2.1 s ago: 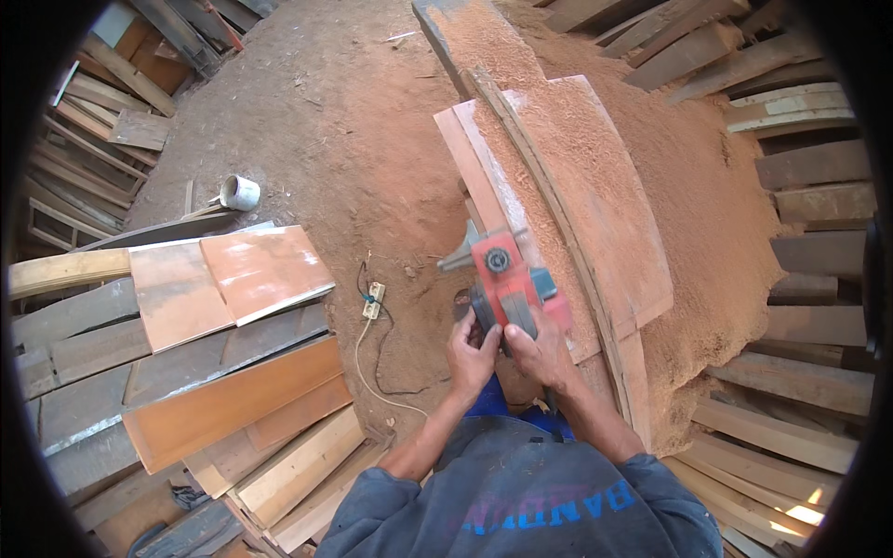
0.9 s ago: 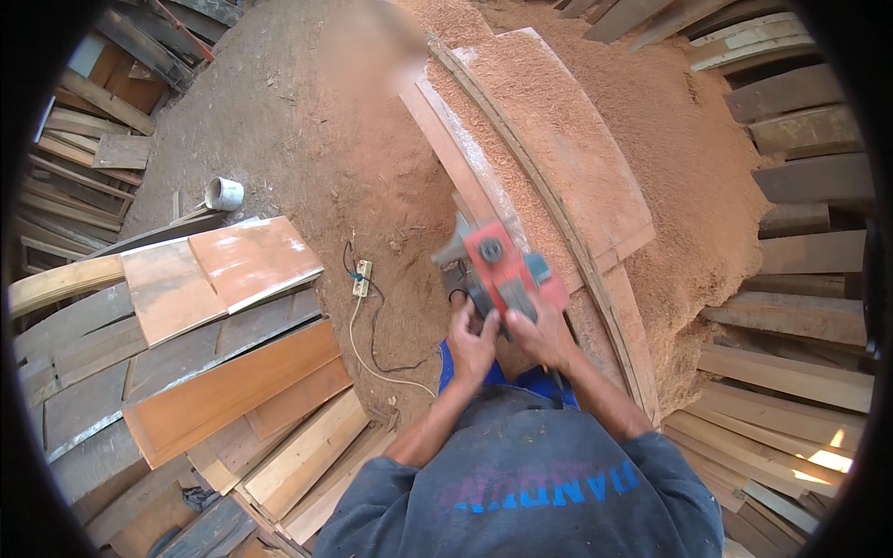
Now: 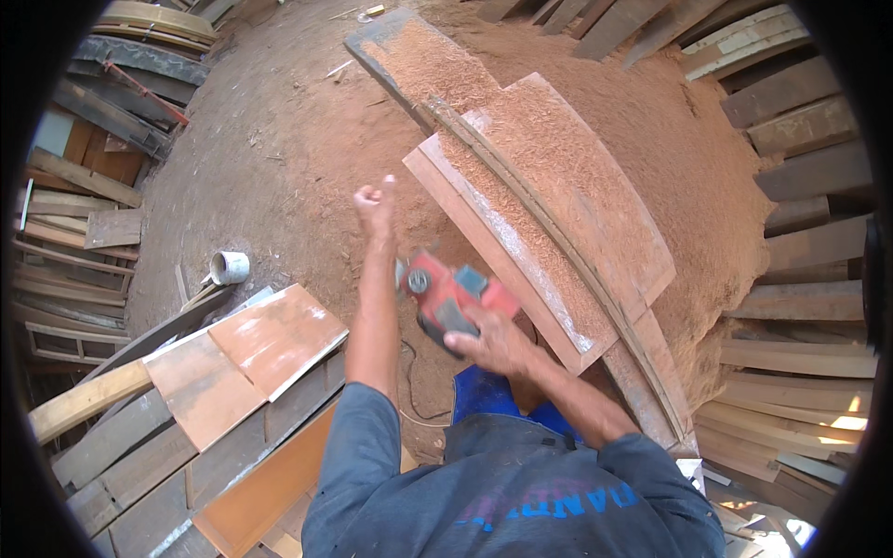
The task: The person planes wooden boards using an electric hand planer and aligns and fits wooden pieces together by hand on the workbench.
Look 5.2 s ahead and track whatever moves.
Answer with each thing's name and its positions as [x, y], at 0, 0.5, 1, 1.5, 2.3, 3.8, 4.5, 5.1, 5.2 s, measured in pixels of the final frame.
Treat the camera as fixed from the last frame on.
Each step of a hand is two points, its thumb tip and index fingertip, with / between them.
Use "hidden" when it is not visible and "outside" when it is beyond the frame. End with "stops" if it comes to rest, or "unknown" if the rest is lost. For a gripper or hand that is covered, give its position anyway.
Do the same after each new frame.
red electric hand planer: [449, 300] [546, 373] [585, 413] [547, 415] [551, 377] stops
small grooved wooden block: hidden [682, 466] [682, 466] [682, 466] [682, 466] [649, 373] [504, 325] [482, 323] [486, 327]
left hand: [382, 178]/[375, 186] [495, 259]/[493, 250] [540, 332]/[535, 324] [527, 335]/[520, 330] [521, 321]/[514, 329] [611, 392]/[601, 357] [491, 310]/[479, 297] [482, 298]/[468, 291] [483, 304]/[468, 295]
right hand: [448, 339]/[462, 325] [521, 387]/[531, 379] [571, 400]/[573, 397] [572, 386]/[565, 393] [568, 422]/[565, 424] [638, 400]/[650, 365] [601, 263]/[615, 252] stops

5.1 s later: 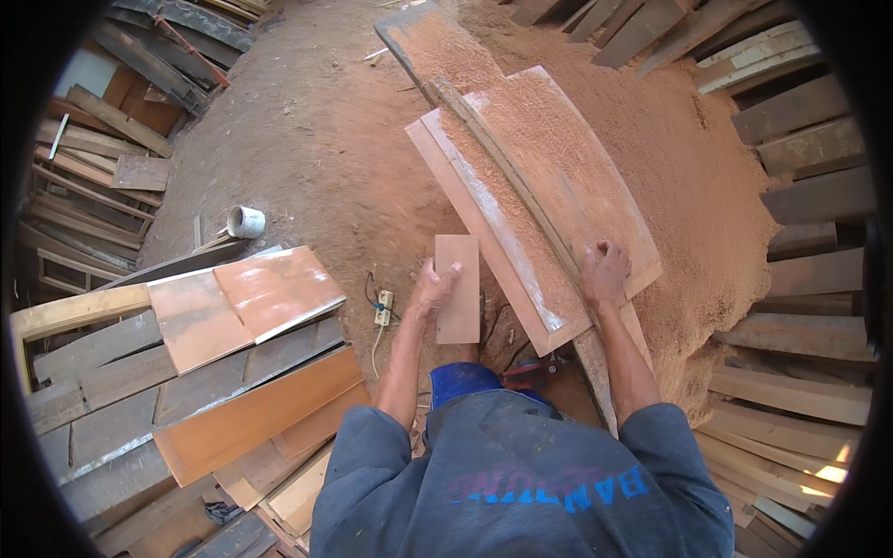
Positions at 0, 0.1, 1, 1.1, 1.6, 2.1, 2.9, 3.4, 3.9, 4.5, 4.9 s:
small grooved wooden block: [456, 289] [460, 293] [457, 328] [463, 338] [440, 230] [429, 235] [599, 418] [651, 467] [657, 484] stops
left hand: [460, 265]/[452, 260] [460, 270]/[451, 264] [425, 298]/[470, 293] [436, 318]/[474, 316] [433, 211]/[419, 203] [428, 211]/[419, 207] [569, 392]/[568, 377] [483, 260]/[490, 269] [521, 289]/[517, 290] [531, 312]/[530, 312] [532, 312]/[532, 307]
right hand: [588, 251]/[603, 244] [588, 251]/[602, 244] [595, 251]/[606, 244] [591, 250]/[602, 243] [591, 253]/[603, 246] [592, 254]/[604, 249] [595, 408]/[590, 394] [654, 465]/[647, 470] [631, 471]/[633, 471] [525, 396]/[522, 400] [513, 376]/[516, 377]

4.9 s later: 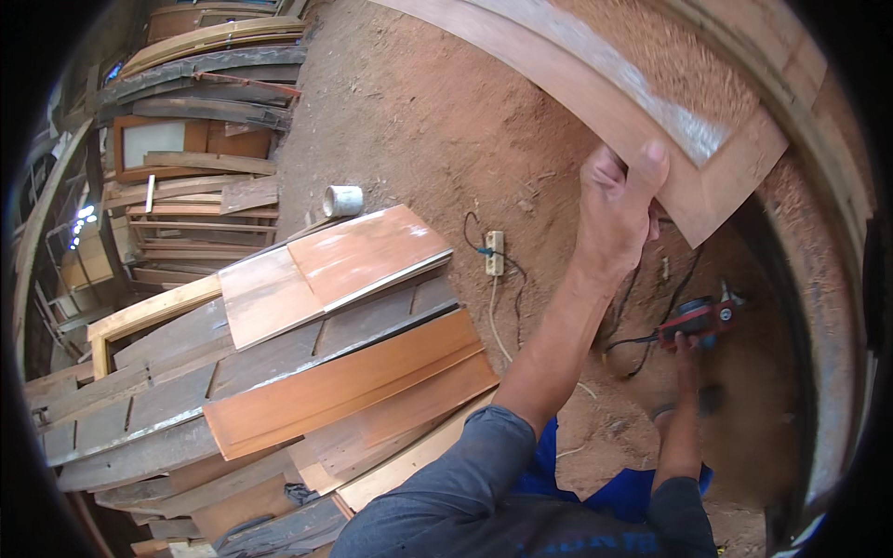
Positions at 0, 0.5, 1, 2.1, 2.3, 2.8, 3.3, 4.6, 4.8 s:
red electric hand planer: [696, 322] [704, 322] [710, 319] [609, 322] [603, 304] [660, 201] [476, 42] [656, 183] [633, 174]
left hand: [655, 143]/[661, 147] [654, 191]/[663, 199] [696, 341]/[694, 336] [580, 372]/[566, 339] [575, 364]/[564, 319] [655, 280]/[639, 243] [492, 95]/[486, 91] [654, 291]/[618, 247] [641, 275]/[606, 235]
right hand: [679, 332]/[683, 334] [673, 320]/[684, 327] [689, 316]/[686, 325] [593, 370]/[614, 356] [558, 398]/[606, 373] [649, 296]/[685, 282] [403, 48]/[483, 62] [655, 273]/[683, 249] [618, 276]/[672, 259]

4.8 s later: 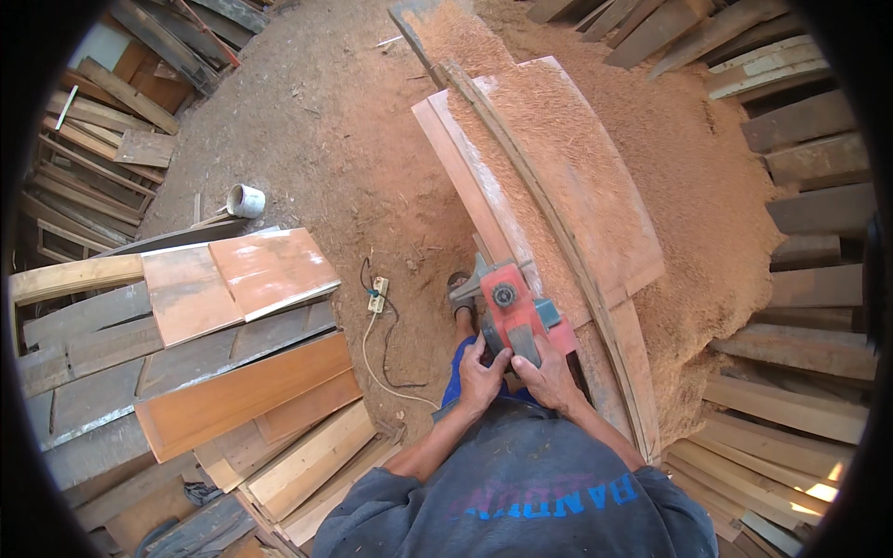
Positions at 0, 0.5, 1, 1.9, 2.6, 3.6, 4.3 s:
red electric hand planer: [519, 317] [450, 177] [414, 131] [538, 381] [510, 350] [483, 324] [464, 202]
left hand: [509, 352]/[494, 330] [444, 208]/[443, 201] [366, 134]/[363, 137] [510, 283]/[510, 277] [547, 291]/[540, 295] [481, 352]/[452, 336] [460, 237]/[449, 222]
right hand: [514, 359]/[527, 352] [436, 188]/[455, 197] [397, 145]/[416, 151] [513, 376]/[523, 379] [506, 361]/[515, 351] [487, 342]/[493, 360] [461, 219]/[474, 230]

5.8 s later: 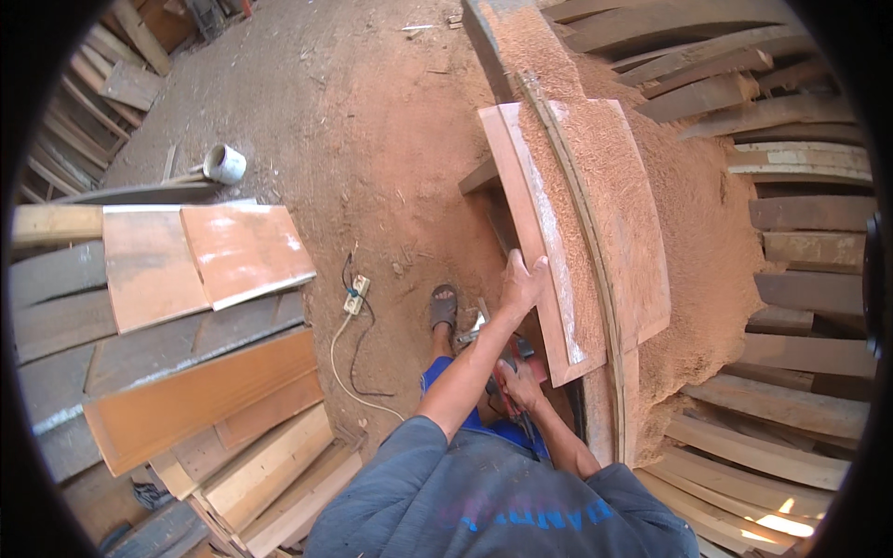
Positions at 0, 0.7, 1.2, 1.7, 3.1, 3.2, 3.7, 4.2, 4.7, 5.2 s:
small grooved wooden block: [610, 515] [610, 515] [610, 515] [610, 515] [677, 443] [685, 424] [580, 373] [517, 328] [503, 330] [464, 199]
left hand: [542, 260]/[523, 255] [514, 249]/[508, 248] [514, 244]/[504, 227] [501, 227]/[484, 213] [582, 395]/[575, 388] [610, 408]/[607, 390] [576, 376]/[585, 354] [523, 322]/[511, 301] [509, 310]/[498, 296] [468, 179]/[462, 178]
right hand: [499, 363]/[506, 345] [504, 371]/[510, 371] [507, 366]/[510, 370] [511, 398]/[512, 398] [663, 471]/[669, 448] [670, 460]/[678, 429] [599, 422]/[596, 384] [601, 287]/[618, 276] [599, 290]/[618, 279] [599, 294]/[618, 282]

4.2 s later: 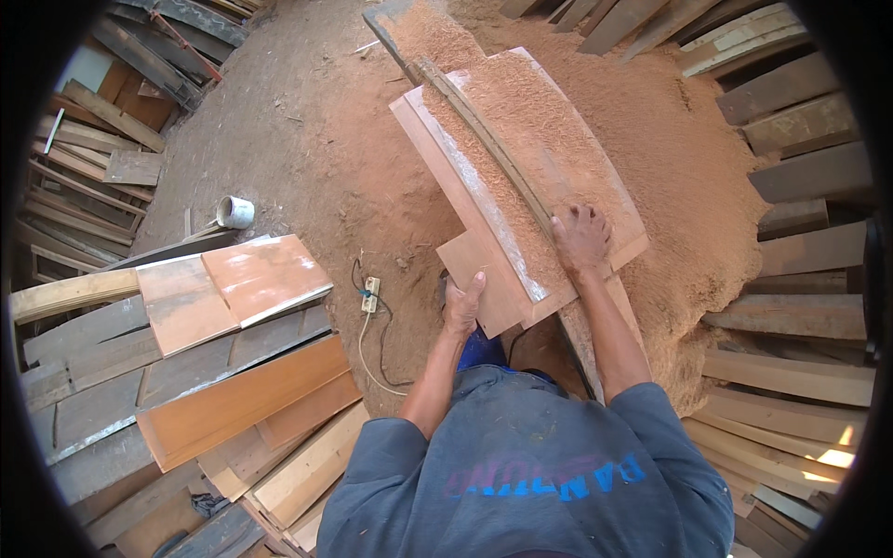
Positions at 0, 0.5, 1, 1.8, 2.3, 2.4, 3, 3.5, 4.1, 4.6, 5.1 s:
small grooved wooden block: [483, 282] [470, 286] [410, 182] [400, 163] [398, 175] [420, 216] [438, 299] [463, 287] [459, 250] [470, 295] [639, 402]
left hand: [482, 274]/[473, 259] [468, 266]/[461, 258] [406, 165]/[405, 166] [400, 148]/[398, 143] [405, 163]/[402, 160] [419, 200]/[417, 194] [391, 276]/[444, 251] [454, 270]/[457, 261] [446, 223]/[444, 217] [469, 274]/[459, 254] [553, 304]/[549, 265]
right hand: [555, 223]/[576, 209] [554, 227]/[577, 213] [556, 231]/[577, 215] [553, 229]/[576, 215] [554, 228]/[577, 215] [553, 228]/[576, 215] [559, 222]/[580, 209] [559, 223]/[581, 211] [556, 222]/[579, 210] [546, 269]/[566, 248] [637, 412]/[629, 406]

